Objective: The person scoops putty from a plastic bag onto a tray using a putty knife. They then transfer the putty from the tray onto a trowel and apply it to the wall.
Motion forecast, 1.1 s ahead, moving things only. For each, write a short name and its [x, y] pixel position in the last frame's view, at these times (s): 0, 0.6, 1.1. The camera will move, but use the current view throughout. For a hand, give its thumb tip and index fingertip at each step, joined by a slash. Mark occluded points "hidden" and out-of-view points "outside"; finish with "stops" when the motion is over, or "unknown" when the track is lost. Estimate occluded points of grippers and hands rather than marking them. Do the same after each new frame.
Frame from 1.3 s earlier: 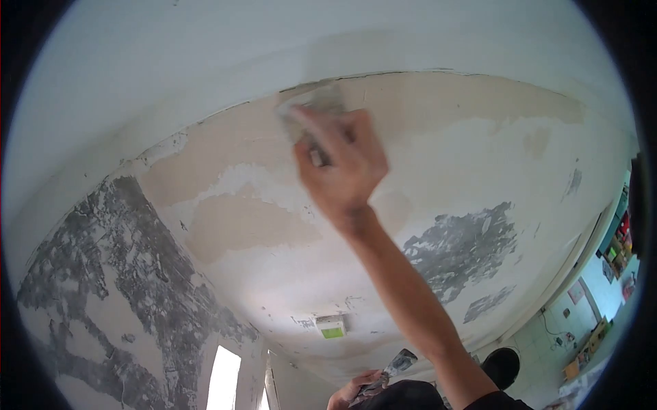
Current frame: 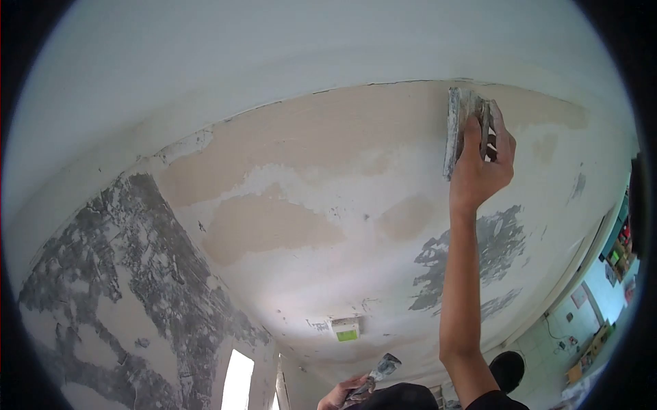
metal plastering trowel: [467, 131] [201, 175] [404, 130]
putty knife: [377, 375] [366, 382] [362, 378]
left hand: [364, 376]/[370, 384] [360, 377]/[366, 382] [351, 381]/[357, 387]
right hand: [470, 121]/[489, 105] [208, 191]/[197, 160] [409, 120]/[428, 99]

